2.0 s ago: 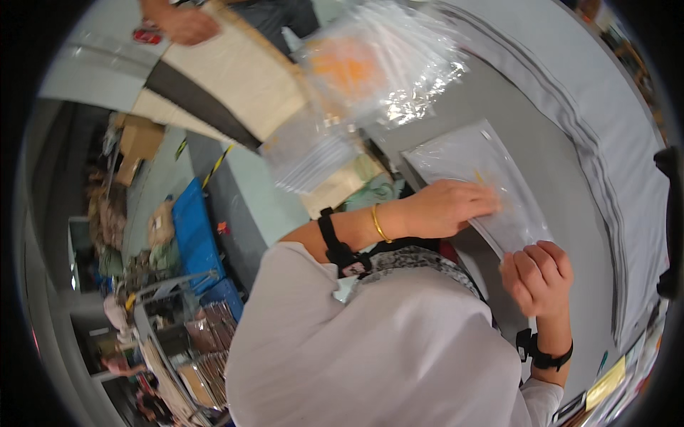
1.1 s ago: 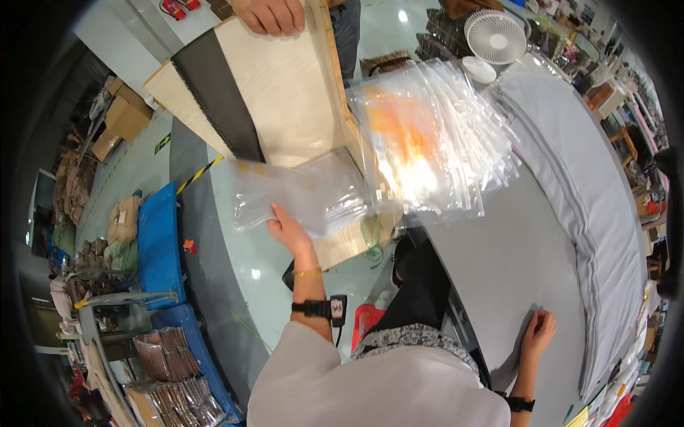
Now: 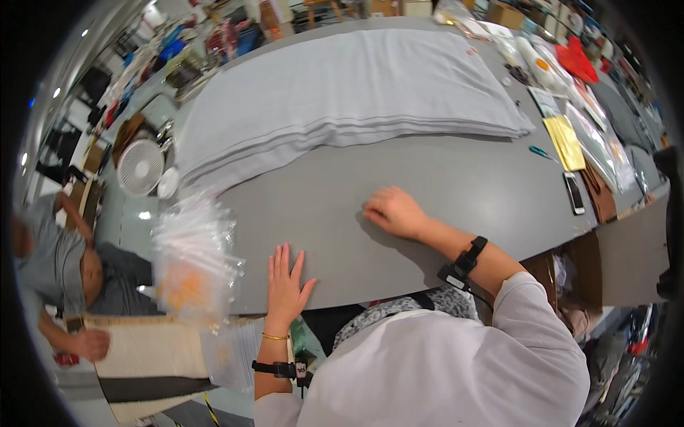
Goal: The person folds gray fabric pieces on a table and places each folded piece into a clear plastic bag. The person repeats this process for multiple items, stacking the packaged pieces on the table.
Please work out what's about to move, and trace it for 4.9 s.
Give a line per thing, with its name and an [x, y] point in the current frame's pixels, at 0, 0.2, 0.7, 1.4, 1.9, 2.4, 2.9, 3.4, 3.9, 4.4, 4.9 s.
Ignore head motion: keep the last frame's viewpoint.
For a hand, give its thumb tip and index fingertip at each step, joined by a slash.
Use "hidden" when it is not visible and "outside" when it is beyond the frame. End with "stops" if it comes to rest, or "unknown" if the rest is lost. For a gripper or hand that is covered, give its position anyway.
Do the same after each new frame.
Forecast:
gray fabric piece: [347, 80] [347, 80] [336, 92] [342, 194] [323, 216] [352, 226] [355, 231] [367, 231] [332, 287] [326, 261] [330, 214]
left hand: [308, 281]/[297, 256] [309, 283]/[298, 256] [325, 125]/[340, 142] [174, 227]/[186, 220] [200, 206]/[188, 199] [333, 126]/[339, 119] [325, 111]/[330, 104] [336, 137]/[345, 132] [269, 309]/[254, 316] [331, 194]/[327, 195] [190, 249]/[185, 241]
right hand: [374, 214]/[375, 210] [427, 135]/[427, 131] [450, 100]/[446, 97] [407, 302]/[407, 290] [473, 179]/[480, 173] [522, 236]/[528, 235] [518, 241]/[522, 237] [546, 240]/[543, 237] [473, 187]/[469, 181] [362, 193]/[356, 191] [447, 81]/[434, 65]

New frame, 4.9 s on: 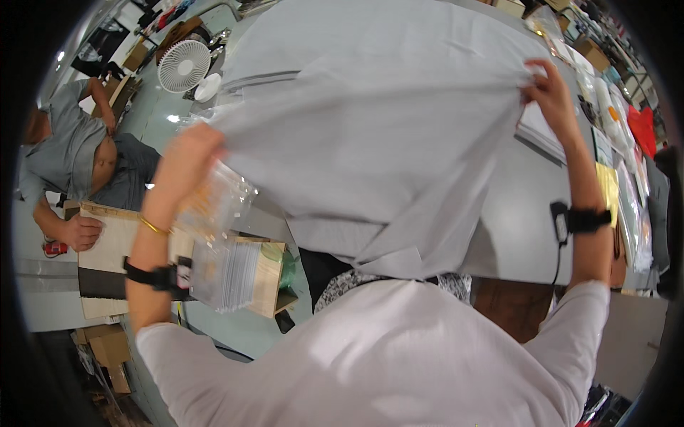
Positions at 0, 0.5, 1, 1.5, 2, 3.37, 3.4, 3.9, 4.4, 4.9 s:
gray fabric piece: [369, 160] [405, 54] hidden [411, 144] [405, 184] [398, 181] [397, 176] [400, 168] [402, 160] [411, 170]
left hand: [218, 150]/[214, 140] [74, 121]/[72, 109] unknown

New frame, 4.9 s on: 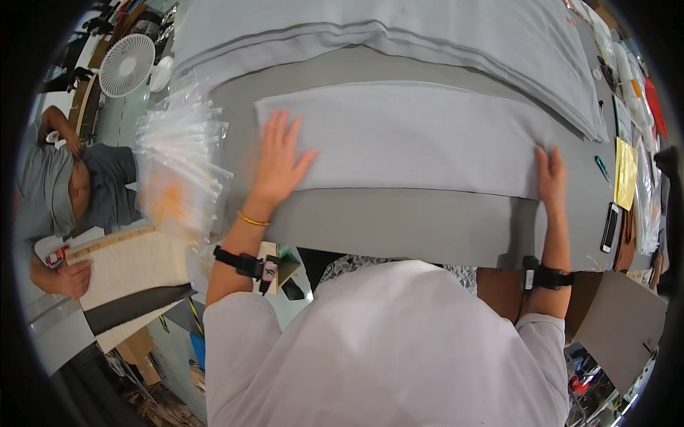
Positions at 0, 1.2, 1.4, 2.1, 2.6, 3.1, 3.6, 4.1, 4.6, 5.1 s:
gray fabric piece: [406, 139] [366, 154] [365, 155] [355, 154] [387, 153] [387, 153] [387, 153] [387, 153] [387, 153] [395, 136]
clear zip bag with orange print: hidden hidden hidden [166, 202] [164, 205] [165, 193] [247, 273] [339, 262] [320, 236] [290, 113]
left hand: [311, 150]/[299, 118] [294, 163]/[281, 134] [323, 167]/[319, 136] [301, 157]/[292, 152] [190, 158]/[181, 160] [178, 155]/[176, 153] [319, 235]/[317, 229] [319, 259]/[318, 245] [264, 237]/[263, 231] [343, 156]/[329, 119]
right hand: [534, 150]/[538, 152] [440, 194]/[429, 165] [417, 186]/[419, 146] [355, 156]/[353, 122] [360, 200]/[340, 150] [346, 192]/[331, 143] [339, 233]/[338, 230] [435, 237]/[429, 219] [418, 218]/[412, 197] [383, 132]/[384, 90]

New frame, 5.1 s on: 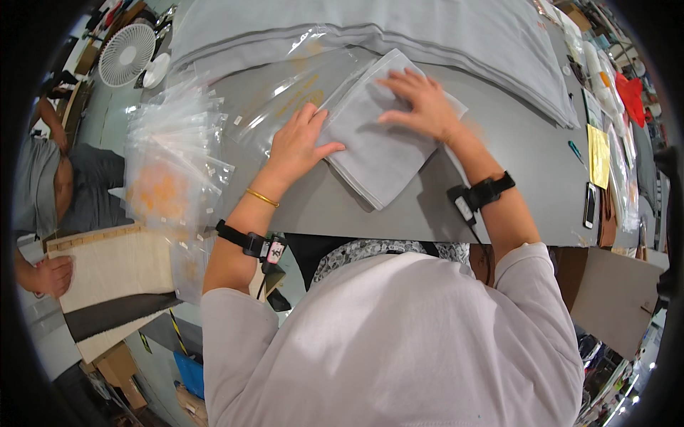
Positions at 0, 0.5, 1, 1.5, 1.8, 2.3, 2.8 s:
gray fabric piece: [388, 128] [442, 158] [358, 123] [341, 125] [330, 121] [333, 122] [332, 127]
clear zip bag with orange print: [299, 96] [328, 137] [348, 119] [327, 125] [321, 123] [327, 123] [324, 132]
left hand: [339, 147]/[326, 114] [356, 168]/[362, 154] [354, 153]/[374, 132] [396, 214]/[388, 176] [391, 212]/[377, 168] [388, 215]/[378, 170] [317, 143]/[323, 116]
right hand: [377, 124]/[378, 87] [416, 160]/[410, 142] [344, 154]/[334, 123] [366, 160]/[342, 151] [340, 162]/[316, 143] [360, 160]/[341, 127] [356, 208]/[328, 175]

